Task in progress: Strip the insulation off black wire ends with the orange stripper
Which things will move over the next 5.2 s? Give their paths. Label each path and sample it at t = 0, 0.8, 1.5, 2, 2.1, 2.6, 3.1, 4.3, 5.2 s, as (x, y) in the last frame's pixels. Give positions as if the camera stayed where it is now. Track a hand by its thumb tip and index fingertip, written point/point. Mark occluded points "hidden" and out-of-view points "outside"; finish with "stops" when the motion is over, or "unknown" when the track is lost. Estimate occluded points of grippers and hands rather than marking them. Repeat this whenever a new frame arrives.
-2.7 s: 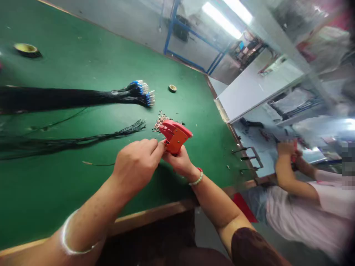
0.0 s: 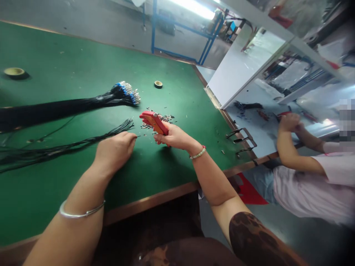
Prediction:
orange and red wire stripper: (157, 125) (169, 118) (183, 110) (166, 122) (167, 121) (159, 132) (158, 135) (157, 135) (158, 131)
single short black wire: (138, 136) (115, 152) (122, 153) (136, 131) (131, 127) (131, 127) (137, 131) (126, 134) (133, 130)
left hand: (134, 139)/(135, 139) (151, 140)/(152, 141) (155, 143)/(156, 145) (136, 135)/(137, 131) (129, 132)/(132, 127) (129, 131)/(132, 127) (134, 134)/(138, 132) (130, 137)/(132, 125) (130, 132)/(133, 134)
right hand: (155, 138)/(150, 130) (163, 132)/(163, 125) (172, 119)/(175, 115) (160, 133)/(161, 131) (160, 132)/(161, 130) (154, 144)/(149, 144) (151, 148)/(152, 152) (145, 148)/(153, 150) (144, 144)/(154, 148)

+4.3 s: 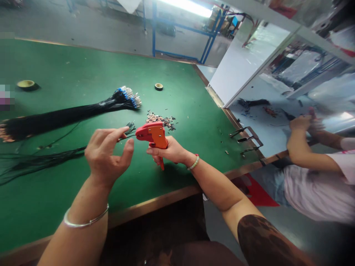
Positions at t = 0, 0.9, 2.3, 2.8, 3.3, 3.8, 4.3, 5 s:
orange and red wire stripper: (157, 137) (157, 134) (164, 129) (160, 131) (157, 136) (161, 137) (160, 139) (157, 137)
single short black wire: (125, 138) (133, 134) (133, 131) (128, 132) (137, 136) (140, 138) (139, 140) (136, 138)
left hand: (130, 141)/(131, 129) (130, 137)/(133, 138) (130, 137)/(132, 132) (127, 137)/(129, 131) (135, 140)/(137, 135) (137, 142)/(141, 140) (137, 144)/(140, 143) (135, 142)/(137, 143)
right hand: (145, 152)/(154, 153) (144, 147)/(154, 151) (157, 142)/(157, 143) (157, 146)/(157, 149) (153, 151)/(154, 151) (155, 154)/(158, 154) (151, 156)/(160, 157) (148, 152)/(154, 152)

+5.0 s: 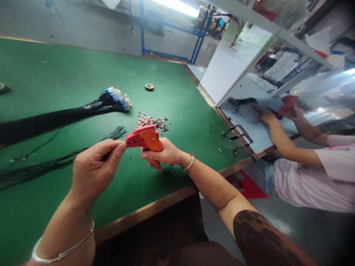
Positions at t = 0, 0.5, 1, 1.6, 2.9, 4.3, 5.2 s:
orange and red wire stripper: (150, 140) (153, 135) (152, 133) (163, 124) (173, 115) (179, 111) (167, 119)
single short black wire: (126, 143) (125, 136) (125, 134) (134, 140) (129, 151) (143, 140) (128, 140)
left hand: (125, 147)/(128, 148) (122, 142)/(125, 140) (123, 141)/(125, 140) (131, 145)/(133, 145) (127, 159)/(124, 157) (141, 143)/(143, 138) (126, 147)/(128, 144)
right hand: (140, 157)/(146, 156) (138, 150)/(149, 150) (142, 149)/(142, 146) (149, 136)/(152, 131) (161, 122)/(165, 121) (169, 116)/(171, 117) (155, 128)/(161, 126)

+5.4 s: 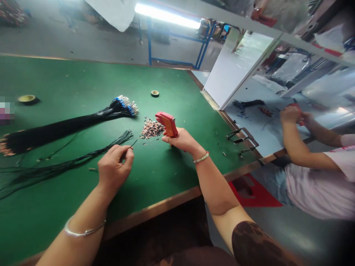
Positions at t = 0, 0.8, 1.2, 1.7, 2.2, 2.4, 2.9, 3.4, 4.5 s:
orange and red wire stripper: (169, 126) (172, 120) (161, 129) (147, 143) (148, 144) (149, 143) (150, 145) stops
single short black wire: (132, 146) (136, 146) (133, 145) (139, 149) (137, 151) (138, 150) (137, 152) (88, 170) (142, 154)
left hand: (131, 150)/(133, 150) (135, 151)/(136, 152) (131, 151)/(134, 150) (135, 154)/(136, 153) (135, 156)/(135, 159) (135, 156)/(137, 157) (137, 157)/(135, 156) (136, 158)/(137, 159) (140, 157)/(140, 156)
right hand: (162, 139)/(165, 137) (164, 129)/(167, 129) (152, 145)/(153, 142) (137, 168)/(140, 160) (135, 169)/(142, 163) (137, 166)/(141, 162) (139, 167)/(143, 163) (139, 166)/(143, 161) (137, 160)/(148, 163)

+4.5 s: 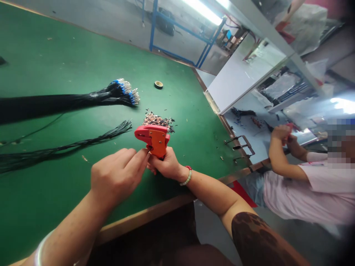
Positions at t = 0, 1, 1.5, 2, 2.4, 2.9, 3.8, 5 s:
orange and red wire stripper: (157, 142) (162, 139) (159, 142) (158, 144) (159, 145) (157, 146) (165, 135) (173, 130)
single short black wire: (149, 151) (127, 135) (133, 141) (136, 144) (136, 145) (134, 147) (133, 134) (147, 148)
left hand: (146, 155)/(146, 154) (120, 143)/(125, 135) (127, 147)/(132, 141) (131, 149)/(135, 147) (133, 150)/(136, 149) (132, 150)/(134, 152) (126, 145)/(130, 135) (140, 153)/(145, 149)
right hand: (141, 158)/(149, 161) (160, 153)/(149, 151) (153, 161)/(148, 159) (152, 165)/(150, 163) (149, 167)/(153, 167) (143, 169)/(149, 164) (148, 149)/(160, 149) (155, 146)/(159, 138)

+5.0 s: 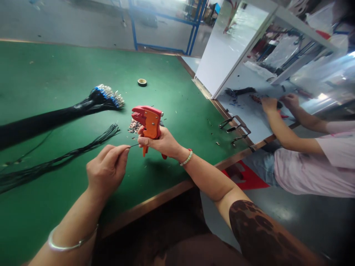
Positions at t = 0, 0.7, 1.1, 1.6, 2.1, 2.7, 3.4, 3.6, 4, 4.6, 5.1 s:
orange and red wire stripper: (151, 124) (160, 114) (160, 114) (154, 119) (153, 119) (145, 131) (143, 139) (142, 139) (142, 141) (139, 143) (140, 139)
single short black wire: (131, 146) (125, 142) (121, 141) (120, 140) (122, 142) (117, 140) (116, 142) (117, 144) (118, 147) (112, 147) (108, 142)
left hand: (126, 152)/(129, 147) (120, 149)/(122, 146) (117, 148)/(119, 145) (119, 148)/(120, 145) (121, 149)/(121, 146) (113, 148)/(115, 142) (111, 149)/(116, 143) (113, 149)/(119, 144) (115, 151)/(120, 148) (110, 150)/(114, 152) (100, 147)/(106, 143)
right hand: (133, 143)/(140, 134) (147, 122)/(153, 120) (148, 124)/(152, 122) (139, 130)/(144, 132) (139, 127)/(144, 127) (139, 149)/(137, 149) (137, 159)/(140, 158) (137, 161)/(139, 159) (134, 162)/(145, 164) (129, 171)/(138, 160) (121, 163)/(141, 157)

